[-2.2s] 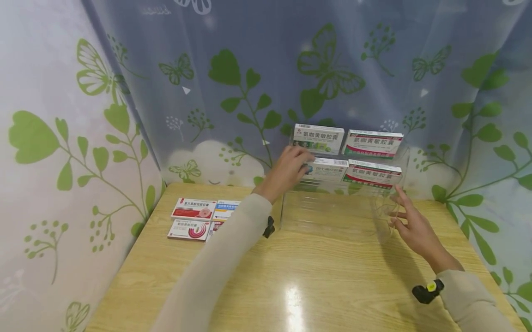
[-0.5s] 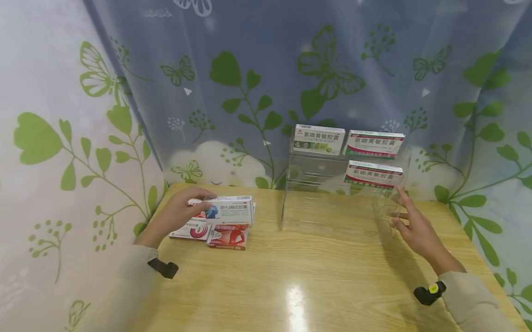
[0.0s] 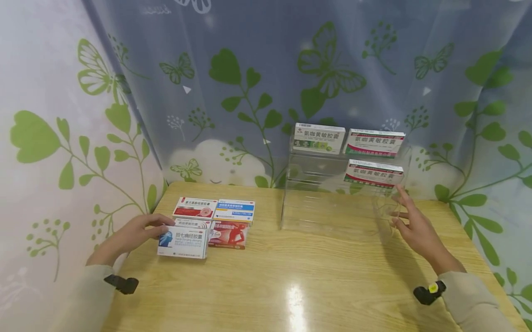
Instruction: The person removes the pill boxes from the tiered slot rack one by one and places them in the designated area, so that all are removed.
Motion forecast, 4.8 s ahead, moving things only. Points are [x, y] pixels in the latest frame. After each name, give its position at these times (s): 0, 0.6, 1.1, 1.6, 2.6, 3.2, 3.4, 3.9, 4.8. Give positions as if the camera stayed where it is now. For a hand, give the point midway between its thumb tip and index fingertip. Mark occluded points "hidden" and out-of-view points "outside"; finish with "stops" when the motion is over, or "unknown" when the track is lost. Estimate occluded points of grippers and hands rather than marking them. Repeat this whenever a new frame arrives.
white and blue pill box: [183, 242] [178, 251] stops
left hand: [177, 224] [173, 233] [176, 230] [179, 230] [216, 191] [273, 166] [291, 163] [330, 162] [349, 169]

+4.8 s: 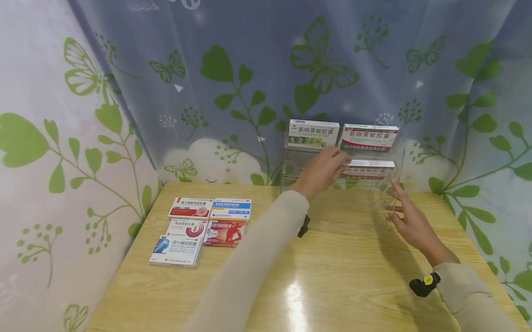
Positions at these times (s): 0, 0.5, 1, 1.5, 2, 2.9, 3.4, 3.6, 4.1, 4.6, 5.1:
white pill box with red and green stripes: [367, 170] [355, 163] [314, 167] [254, 202] [230, 243] [222, 257] stops
left hand: [344, 164] [335, 154] [293, 159] [238, 192] [215, 227] [210, 237] [208, 235] [210, 240] [217, 255] stops

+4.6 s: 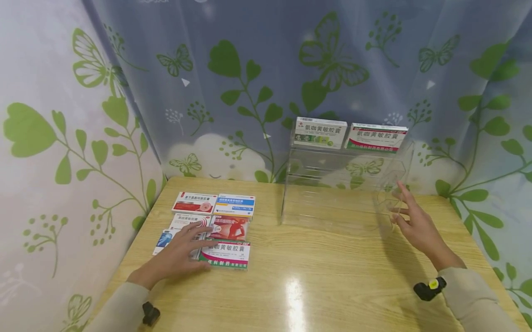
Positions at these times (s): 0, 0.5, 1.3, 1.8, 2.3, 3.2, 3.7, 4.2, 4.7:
white and green pill box: [320, 133] [320, 133] [320, 133] [320, 133] [320, 133] [322, 129] [305, 109] [252, 151] [199, 212]
left hand: [219, 250] [219, 250] [236, 197] [266, 151] [291, 126] [304, 119] [279, 105] [230, 139] [182, 195]

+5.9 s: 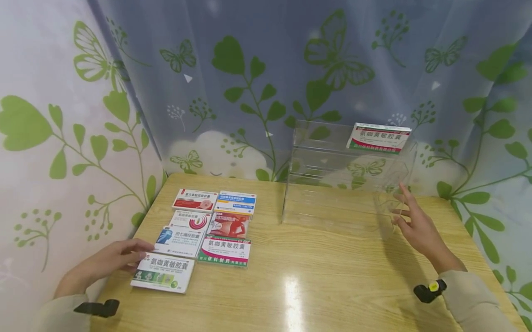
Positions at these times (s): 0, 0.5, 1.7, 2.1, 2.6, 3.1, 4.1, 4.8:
white pill box with red and green stripes: [379, 138] [379, 138] [379, 138] [379, 138] [379, 138] [379, 138] [384, 141] [345, 139]
left hand: [156, 249] [156, 247] [204, 189] [260, 152] [317, 136] [349, 132] [363, 138] [322, 132]

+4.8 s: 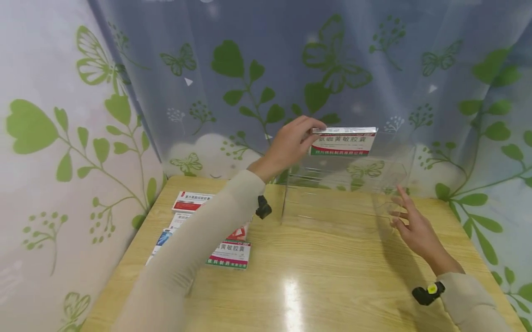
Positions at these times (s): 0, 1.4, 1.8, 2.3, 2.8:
white pill box with red and green stripes: [343, 141] [224, 276] [219, 281] stops
left hand: [321, 135] [212, 254] [208, 258] [209, 257] [215, 250]

